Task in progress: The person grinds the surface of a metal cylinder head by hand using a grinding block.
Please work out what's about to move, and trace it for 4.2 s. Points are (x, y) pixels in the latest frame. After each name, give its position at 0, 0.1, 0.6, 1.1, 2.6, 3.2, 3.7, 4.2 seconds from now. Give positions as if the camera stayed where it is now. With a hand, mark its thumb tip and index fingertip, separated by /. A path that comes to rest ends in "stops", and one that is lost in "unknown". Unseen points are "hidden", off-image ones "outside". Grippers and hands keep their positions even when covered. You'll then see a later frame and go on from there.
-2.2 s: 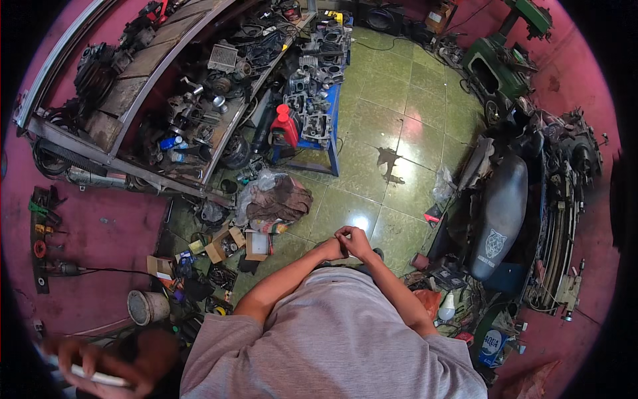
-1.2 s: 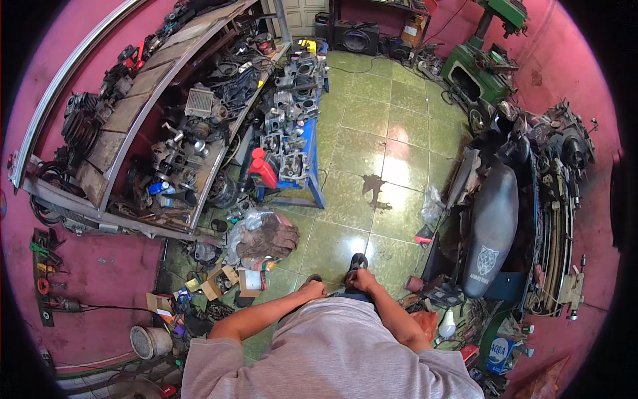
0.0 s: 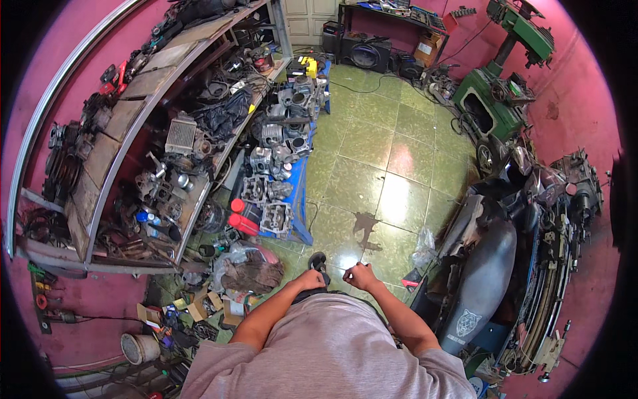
left hand: (325, 286)/(323, 284) (321, 281)/(320, 279) (311, 264)/(309, 262) (320, 247)/(319, 247) (287, 228)/(284, 228) (290, 228)/(286, 229) (291, 228)/(275, 230) (295, 232)/(272, 228)
right hand: (348, 280)/(346, 279) (346, 273)/(343, 273) (330, 229)/(327, 227) (317, 216)/(315, 215) (294, 214)/(283, 214) (294, 215)/(283, 217) (294, 216)/(277, 213) (298, 211)/(275, 215)

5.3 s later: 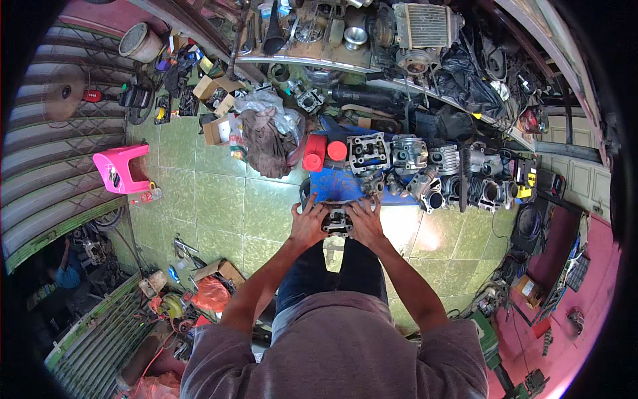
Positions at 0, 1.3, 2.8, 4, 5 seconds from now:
silver metal cylinder head: (337, 219) (458, 78) hidden hidden hidden
left hand: (327, 234)/(328, 210) (410, 106)/(450, 65) unknown
right hand: (351, 232)/(346, 208) (473, 122)/(496, 77) unknown

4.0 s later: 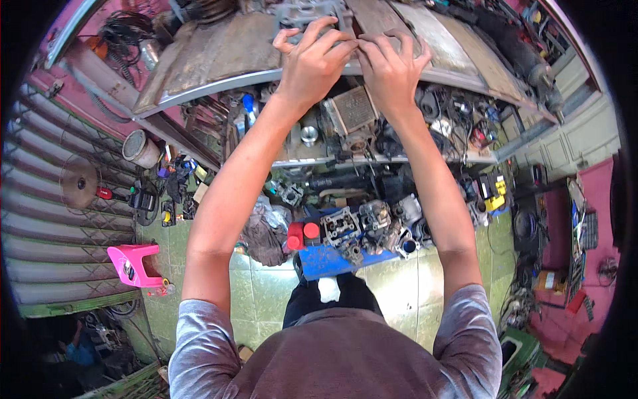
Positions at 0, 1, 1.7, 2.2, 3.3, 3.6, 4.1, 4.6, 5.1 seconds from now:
long dark grinding block with handle: (429, 217) (429, 217) (425, 215) (423, 201) (381, 135) (367, 132) (356, 110) (361, 76) (320, 14)
left hand: (345, 51)/(351, 45) (414, 231)/(418, 230) (418, 233)/(422, 229) (417, 223)/(427, 219) (382, 159)/(388, 155) (374, 149)/(376, 147) (359, 134)/(365, 134) (350, 110)/(360, 101) (300, 28)/(277, 4)
right hand: (361, 52)/(362, 44) (420, 233)/(422, 227) (425, 235)/(427, 228) (425, 230)/(428, 224) (393, 160)/(398, 156) (382, 158)/(388, 149) (375, 146)/(384, 127) (363, 123)/(373, 94) (324, 47)/(327, 23)

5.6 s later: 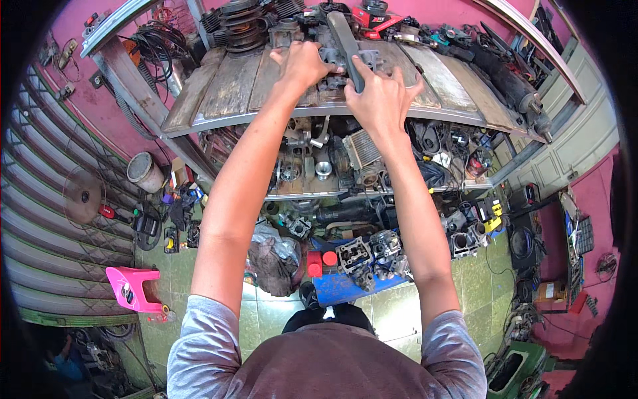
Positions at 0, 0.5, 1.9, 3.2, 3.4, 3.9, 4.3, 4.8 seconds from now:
long dark grinding block with handle: (346, 51) (338, 55) (340, 74) (355, 63) (353, 82) (355, 90) (346, 88) (351, 105)
left hand: (341, 71)/(321, 46) (338, 74)/(314, 52) (330, 87)/(316, 65) (340, 83)/(324, 61) (336, 83)/(320, 58) (334, 88)/(319, 62) (332, 96)/(320, 70) (332, 95)/(321, 64)
right hand: (354, 85)/(357, 60) (348, 92)/(347, 63) (342, 110)/(351, 82) (356, 98)/(364, 72) (356, 119)/(362, 91) (355, 126)/(362, 99) (348, 131)/(352, 103) (353, 146)/(361, 116)

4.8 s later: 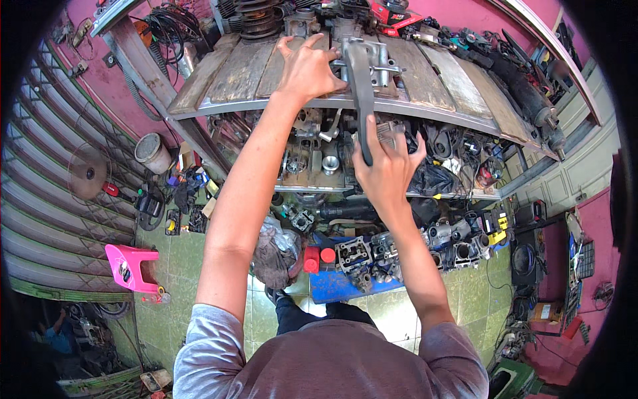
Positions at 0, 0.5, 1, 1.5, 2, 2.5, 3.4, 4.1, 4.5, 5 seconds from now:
long dark grinding block with handle: (363, 99) (370, 94) (365, 94) (367, 93) (374, 94) (370, 92) (377, 89) (372, 74) (379, 79) (388, 70)
right hand: (361, 142)/(372, 111) (366, 137)/(376, 106) (361, 137)/(372, 109) (361, 135)/(372, 106) (365, 134)/(381, 105) (361, 132)/(375, 104) (372, 126)/(385, 99) (365, 122)/(378, 90) (370, 125)/(385, 95) (378, 111)/(395, 82)

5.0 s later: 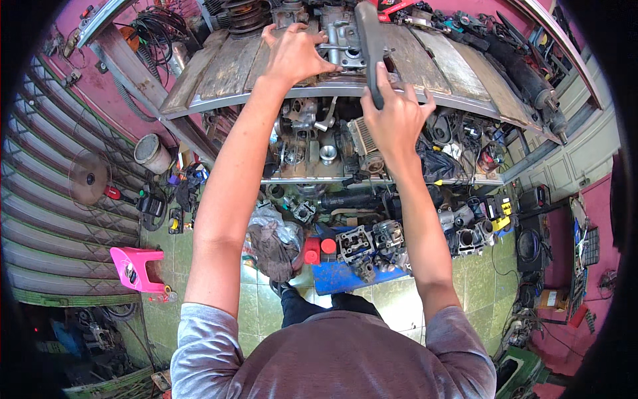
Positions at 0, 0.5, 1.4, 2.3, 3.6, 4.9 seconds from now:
long dark grinding block with handle: (373, 53) (365, 58) (355, 77) (371, 67) (380, 64) (379, 64)
right hand: (366, 97)/(381, 65) (357, 102)/(370, 71) (349, 117)/(363, 86) (364, 101)/(377, 77) (373, 102)/(386, 76) (372, 111)/(386, 83)

